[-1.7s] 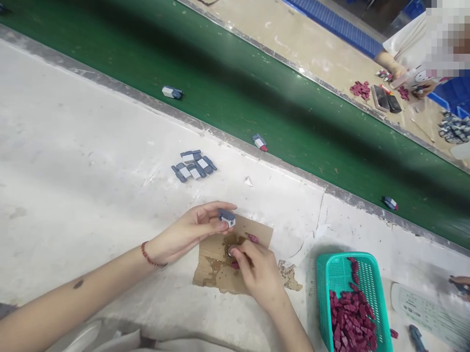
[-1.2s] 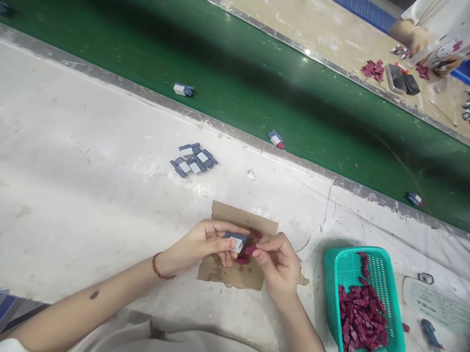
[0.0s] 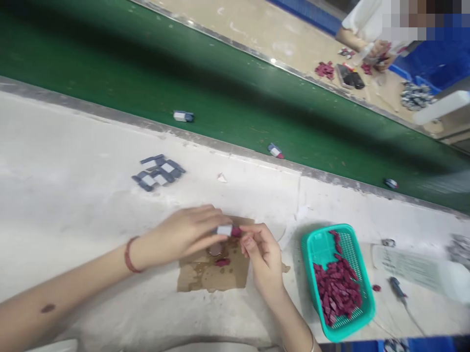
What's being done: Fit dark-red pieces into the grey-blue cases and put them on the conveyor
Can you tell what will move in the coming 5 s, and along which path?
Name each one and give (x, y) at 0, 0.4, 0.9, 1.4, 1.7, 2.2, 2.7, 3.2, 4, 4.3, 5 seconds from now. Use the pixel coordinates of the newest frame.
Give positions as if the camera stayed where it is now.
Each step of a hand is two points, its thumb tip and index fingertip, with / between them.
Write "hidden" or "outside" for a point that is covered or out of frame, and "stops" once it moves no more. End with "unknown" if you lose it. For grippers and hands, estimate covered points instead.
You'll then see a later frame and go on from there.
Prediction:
grey-blue case: (223, 231) (234, 130) (247, 131) stops
grey-blue case: (184, 116) (194, 123) (205, 130) (212, 221) (188, 222) (194, 229) (194, 232) (200, 238) (206, 243) (208, 180) (272, 151)
grey-blue case: hidden hidden hidden (3, 65) (3, 65) (3, 65) (3, 65) (3, 65) (3, 65) (3, 65) (182, 117)
dark-red piece: (236, 232) (250, 132) (251, 126) stops
dark-red piece: hidden hidden hidden (278, 251) (217, 247) (209, 247) (216, 245) (220, 239) (219, 244) (221, 183) (280, 152)
left hand: (226, 236)/(230, 231) (234, 130)/(226, 123) (202, 118)/(207, 120) (223, 228)/(230, 206) (206, 226)/(207, 214) (204, 239)/(211, 222) (206, 237)/(207, 231) (212, 248)/(211, 238) (216, 249)/(218, 247) (213, 181)/(217, 177) (193, 123)/(194, 116)
right hand: (243, 235)/(238, 235) (328, 269)/(322, 263) (319, 270)/(316, 272) (273, 254)/(275, 251) (222, 250)/(213, 250) (215, 250)/(212, 257) (221, 246)/(216, 249) (227, 237)/(224, 237) (222, 247)/(216, 250) (325, 252)/(319, 248) (331, 263)/(326, 261)

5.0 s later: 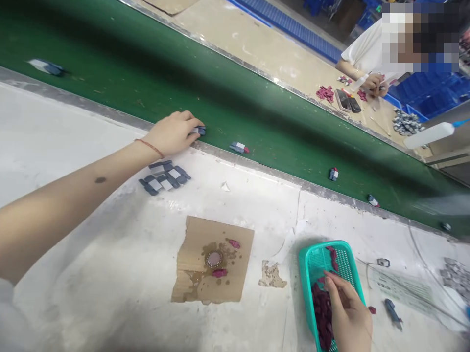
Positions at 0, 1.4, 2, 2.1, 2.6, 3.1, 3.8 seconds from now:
grey-blue case: (198, 130) (193, 231) (203, 248) (203, 249) (201, 252) (219, 262) (215, 138)
dark-red piece: hidden (207, 253) (220, 249) (217, 250) (213, 254) (227, 263) (226, 141)
left hand: (205, 134)/(205, 127) (208, 238)/(210, 236) (210, 254)/(219, 255) (209, 257)/(219, 256) (212, 259)/(217, 261) (218, 273)/(227, 268) (217, 138)/(219, 134)
right hand: (328, 280)/(323, 278) (218, 258)/(211, 268) (230, 248)/(226, 251) (231, 247)/(226, 252) (220, 256)/(218, 260) (229, 276)/(220, 273) (318, 286)/(314, 289)

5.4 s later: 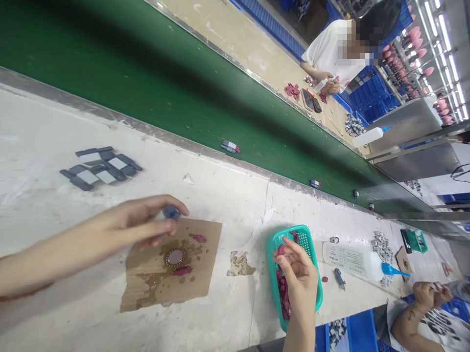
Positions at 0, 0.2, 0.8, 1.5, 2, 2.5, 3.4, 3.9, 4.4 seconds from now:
grey-blue case: (171, 212) (180, 236) (141, 223) (140, 224) (158, 237) (162, 250) (122, 160) (139, 132) (150, 112)
grey-blue case: hidden outside outside outside outside outside outside outside (206, 139)
dark-red piece: (280, 251) (251, 245) (160, 251) (158, 246) (178, 239) (159, 241) (140, 155) (169, 140) (195, 127)
left hand: (183, 217)/(183, 217) (192, 236)/(200, 238) (153, 219)/(165, 209) (149, 218)/(164, 215) (163, 242)/(172, 238) (166, 252)/(176, 253) (139, 164)/(150, 164) (161, 117)/(163, 105) (201, 137)/(201, 132)
right hand: (278, 254)/(279, 241) (252, 247)/(246, 241) (179, 250)/(175, 263) (178, 249)/(171, 269) (195, 232)/(201, 243) (180, 235)/(186, 248) (232, 246)/(223, 243) (280, 264)/(274, 259) (277, 266)/(266, 258)

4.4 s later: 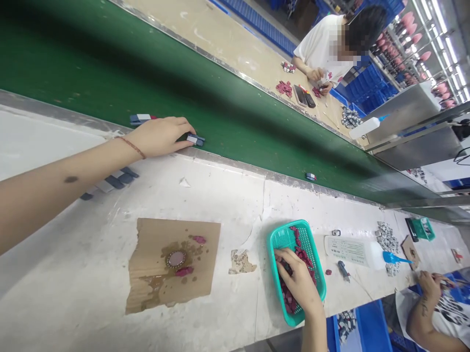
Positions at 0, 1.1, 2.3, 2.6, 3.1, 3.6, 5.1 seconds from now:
grey-blue case: (194, 140) hidden (106, 228) (117, 231) (131, 246) (137, 248) (160, 125)
grey-blue case: hidden outside outside outside outside outside (194, 160)
dark-red piece: hidden (274, 244) (148, 249) (151, 251) (155, 246) (155, 245) (172, 124)
right hand: (277, 261)/(266, 254) (275, 241)/(272, 239) (177, 251)/(169, 267) (175, 247)/(172, 262) (176, 241)/(173, 248) (170, 244)/(167, 252) (279, 250)/(276, 249)

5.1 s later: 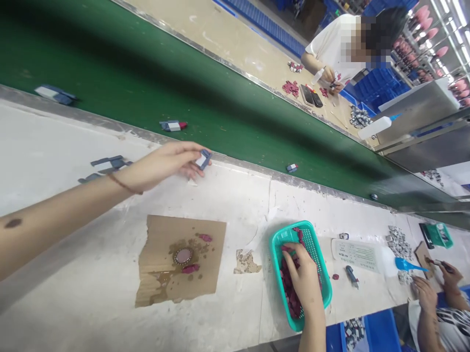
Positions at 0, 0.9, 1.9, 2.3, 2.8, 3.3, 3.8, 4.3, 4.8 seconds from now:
grey-blue case: (203, 159) (108, 213) (136, 234) (139, 241) (148, 246) (162, 147) (178, 118) stops
grey-blue case: (55, 95) (55, 95) (55, 95) (55, 95) (55, 95) (55, 95) (55, 95) (225, 145) (157, 204)
dark-red piece: hidden (155, 247) (162, 238) (155, 239) (163, 244) (179, 151) (188, 136) (197, 121) (197, 121)
dark-red piece: hidden hidden hidden hidden hidden hidden hidden (266, 246) (178, 249)
left hand: (205, 152)/(211, 154) (161, 223)/(176, 208) (169, 242)/(179, 236) (172, 248)/(180, 242) (176, 252)/(182, 250) (178, 156)/(180, 154) (211, 140)/(215, 131) (225, 144)/(225, 152) (166, 190)/(167, 199)
right hand: (285, 252)/(282, 251) (182, 247)/(177, 257) (195, 234)/(192, 241) (185, 237)/(182, 244) (182, 243)/(188, 250) (262, 248)/(254, 246) (286, 259)/(283, 263) (267, 249)/(265, 248) (181, 249)/(181, 262)

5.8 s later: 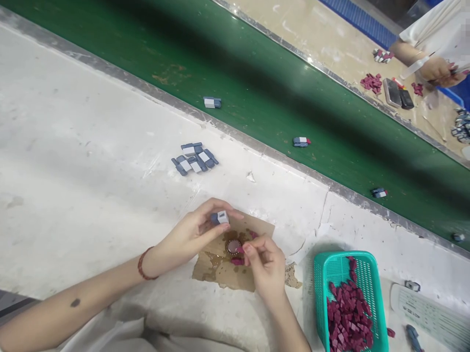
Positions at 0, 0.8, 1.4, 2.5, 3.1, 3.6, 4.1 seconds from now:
grey-blue case: (220, 218) (231, 249) (231, 249) hidden (278, 124) stops
grey-blue case: (212, 103) (212, 103) (212, 103) (212, 103) (322, 152) (250, 182) (218, 202)
dark-red piece: (243, 249) (249, 257) (239, 256) hidden (287, 124) stops
dark-red piece: hidden hidden hidden hidden (315, 277) (239, 250) (236, 248)
left hand: (230, 222)/(233, 215) (242, 246)/(231, 255) (242, 246)/(230, 256) unknown
right hand: (244, 242)/(244, 257) (258, 254)/(253, 255) (241, 257)/(237, 261) (339, 292)/(337, 292) (318, 277)/(313, 268) (241, 257)/(232, 256) (238, 255)/(226, 253)

